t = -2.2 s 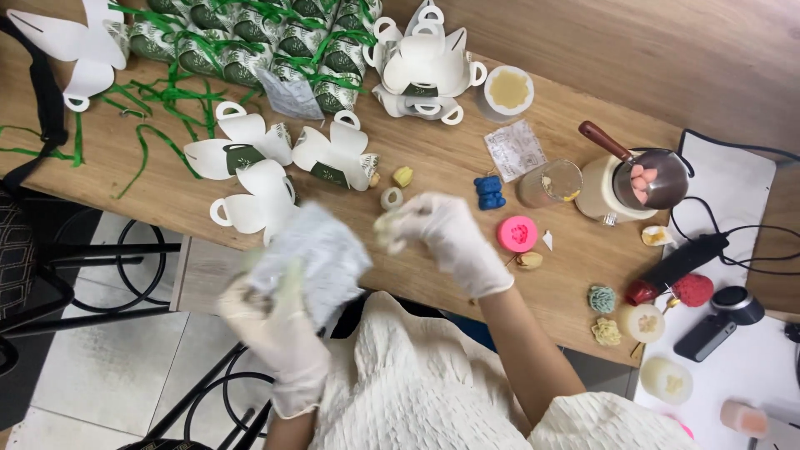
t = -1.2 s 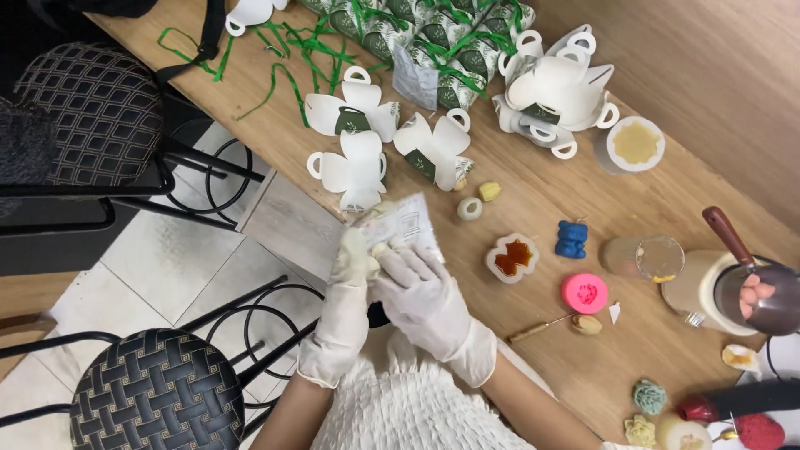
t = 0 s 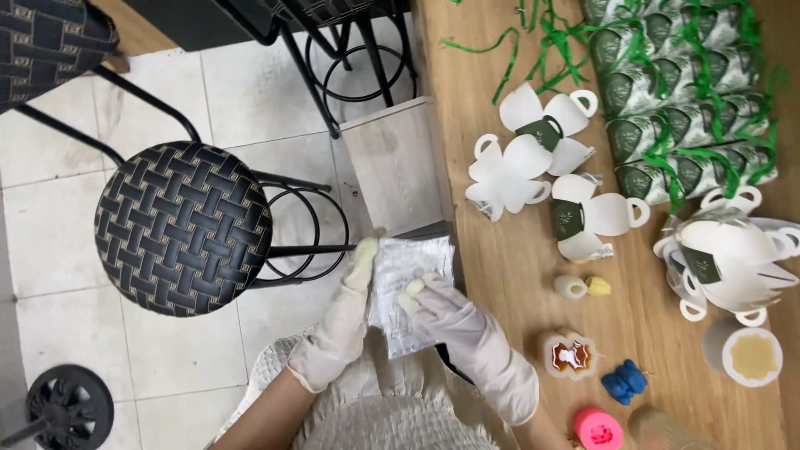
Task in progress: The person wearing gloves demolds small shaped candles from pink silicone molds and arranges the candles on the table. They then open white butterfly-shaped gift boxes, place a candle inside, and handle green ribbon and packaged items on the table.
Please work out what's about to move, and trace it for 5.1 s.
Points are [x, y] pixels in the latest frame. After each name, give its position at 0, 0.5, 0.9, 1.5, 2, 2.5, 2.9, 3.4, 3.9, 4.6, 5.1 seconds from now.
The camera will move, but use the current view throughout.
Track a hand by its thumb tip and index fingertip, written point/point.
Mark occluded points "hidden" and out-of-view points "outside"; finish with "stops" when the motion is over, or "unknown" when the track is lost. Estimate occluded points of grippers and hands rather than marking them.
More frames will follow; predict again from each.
bunch of printed white packets: [410, 290] [356, 235] [354, 221] [458, 315] [643, 343] outside hidden hidden hidden hidden hidden
left hand: [375, 248]/[399, 244] [344, 215]/[345, 214] [376, 197]/[380, 177] [456, 286]/[481, 222] [636, 363]/[684, 266] outside unknown
right hand: [424, 321]/[405, 299] [505, 316]/[504, 290] [343, 196]/[410, 122] [478, 263]/[633, 190] outside/[701, 263] outside unknown

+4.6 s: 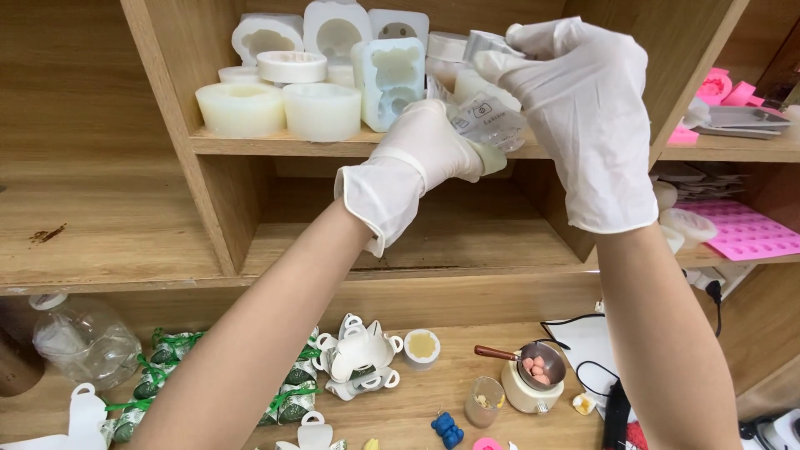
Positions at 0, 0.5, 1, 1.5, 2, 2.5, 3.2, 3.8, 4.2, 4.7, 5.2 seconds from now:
unfolded white and green butterfly gift box: outside outside outside [240, 411] outside outside hidden hidden hidden hidden hidden
unfolded white and green butterfly gift box: [312, 437] [312, 437] [312, 437] [312, 437] [312, 437] outside outside outside outside outside hidden
flat white butterfly gift box: [78, 425] [78, 425] [78, 425] [78, 425] [78, 425] [78, 425] [78, 425] outside outside outside outside
left hand: [490, 167]/[455, 141] [428, 238]/[400, 192] outside outside outside outside outside [122, 443]/[105, 448] outside outside outside
right hand: [482, 65]/[509, 48] [435, 180]/[448, 166] [291, 446]/[296, 401] outside outside outside outside outside outside outside outside

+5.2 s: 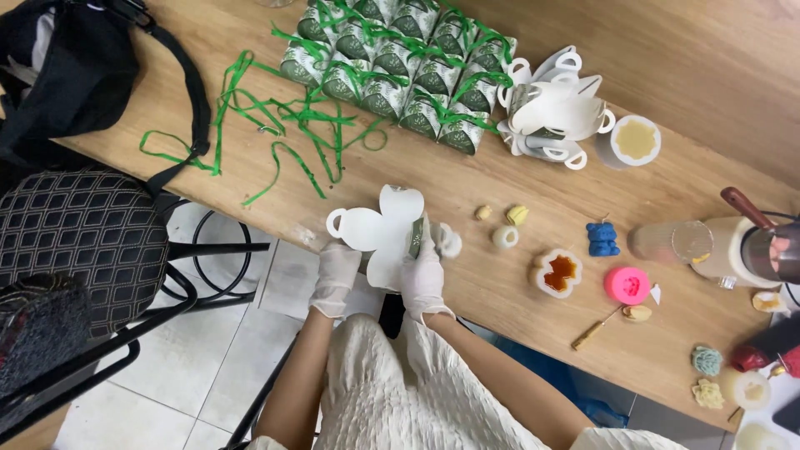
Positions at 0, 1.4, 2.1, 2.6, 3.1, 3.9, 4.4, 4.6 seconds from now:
flat white butterfly gift box: [390, 234] [746, 241] outside outside outside hidden hidden hidden
pile of unfolded white butterfly gift boxes: [554, 110] [634, 105] [634, 129] [618, 144] [622, 145] [446, 231] [450, 231] [457, 230]
left hand: [360, 239]/[353, 228] [556, 131]/[538, 136] [561, 117]/[520, 113] [578, 100]/[559, 77] [586, 102]/[575, 79] [375, 208]/[403, 207] [399, 235]/[391, 219] [405, 244]/[392, 225]
right hand: [411, 247]/[426, 223] [750, 298]/[751, 289] [787, 318]/[787, 305] [791, 325]/[794, 310] [769, 351]/[777, 339] [459, 223]/[470, 215] [536, 141]/[572, 114] [519, 123]/[553, 94]

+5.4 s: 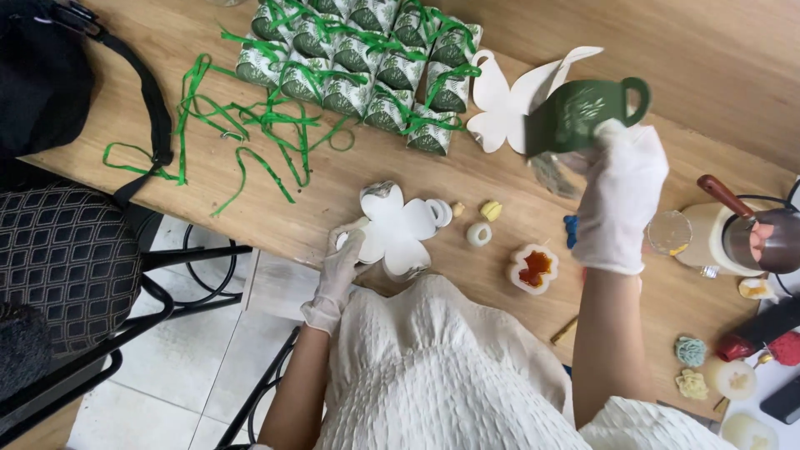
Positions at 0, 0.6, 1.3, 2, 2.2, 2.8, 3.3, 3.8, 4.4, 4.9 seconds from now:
pile of unfolded white butterfly gift boxes: [395, 230] [400, 218] [395, 224] [394, 221] [397, 226] [473, 179] [528, 94] [534, 107] stops
white butterfly gift box with green outside: [578, 122] [402, 218] [395, 224] hidden hidden hidden hidden hidden hidden hidden
flat white butterfly gift box: [510, 108] [510, 108] [517, 105] [396, 221] [397, 226] [475, 180] [532, 91] [536, 105] stops
bunch of loose green ribbons: [256, 122] [256, 122] [256, 122] [256, 122] [256, 122] [256, 122] [256, 122] [272, 136] [258, 112] [238, 90]
left hand: [357, 239]/[364, 233] [365, 244]/[358, 236] [356, 239]/[359, 230] [371, 242]/[345, 222] [375, 243]/[344, 224] [397, 201]/[388, 178] [333, 272]/[325, 258] [332, 165]/[290, 186] [207, 45]/[200, 62] [283, 82]/[291, 84]
right hand: [610, 121]/[599, 119] [382, 276]/[372, 268] [496, 118]/[494, 121] [405, 264]/[413, 262] [444, 174]/[445, 163] [535, 167]/[534, 154] [568, 97]/[589, 95] [519, 263]/[516, 245] [472, 282]/[471, 269] [479, 298]/[476, 282]

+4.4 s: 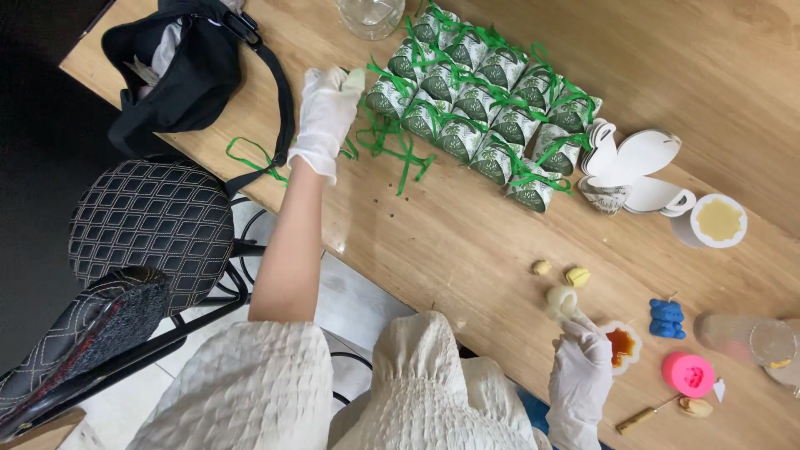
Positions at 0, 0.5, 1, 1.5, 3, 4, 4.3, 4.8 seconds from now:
bunch of loose green ribbons: [381, 138] [363, 115] [325, 91] [347, 104] [430, 89] hidden hidden hidden
left hand: [362, 76]/[349, 89] [405, 115]/[409, 117] [344, 108]/[307, 72] [352, 104]/[336, 92] [539, 372]/[544, 364] outside outside outside/[652, 448]
right hand: [565, 336]/[565, 323] [567, 354]/[565, 337] [555, 362]/[551, 347] [567, 366]/[560, 356] [547, 349]/[537, 346] outside outside outside

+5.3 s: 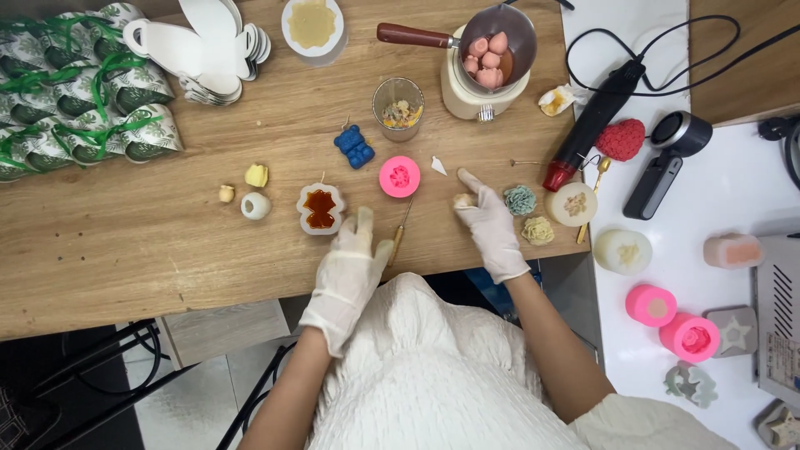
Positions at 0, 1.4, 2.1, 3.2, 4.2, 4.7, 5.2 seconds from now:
small empty pink silicone mold: [399, 176] [660, 375] stops
pink silicone mold with peach candle: [651, 305] [651, 305] [680, 316] [537, 282] [539, 280] [534, 271] [535, 260]
small beige shaped candle: [464, 201] [532, 235] [532, 235] hidden hidden hidden hidden
left hand: [389, 244]/[364, 211] [431, 204]/[419, 204] [536, 293]/[551, 256] [550, 252]/[522, 270] [567, 255]/[551, 262] [545, 248]/[523, 274] [527, 255]/[521, 249]
right hand: [455, 202]/[464, 175] [659, 391]/[667, 379] [655, 313]/[763, 305] [595, 271]/[570, 275] [591, 271]/[560, 264] [583, 270]/[556, 273] [580, 271]/[558, 257]

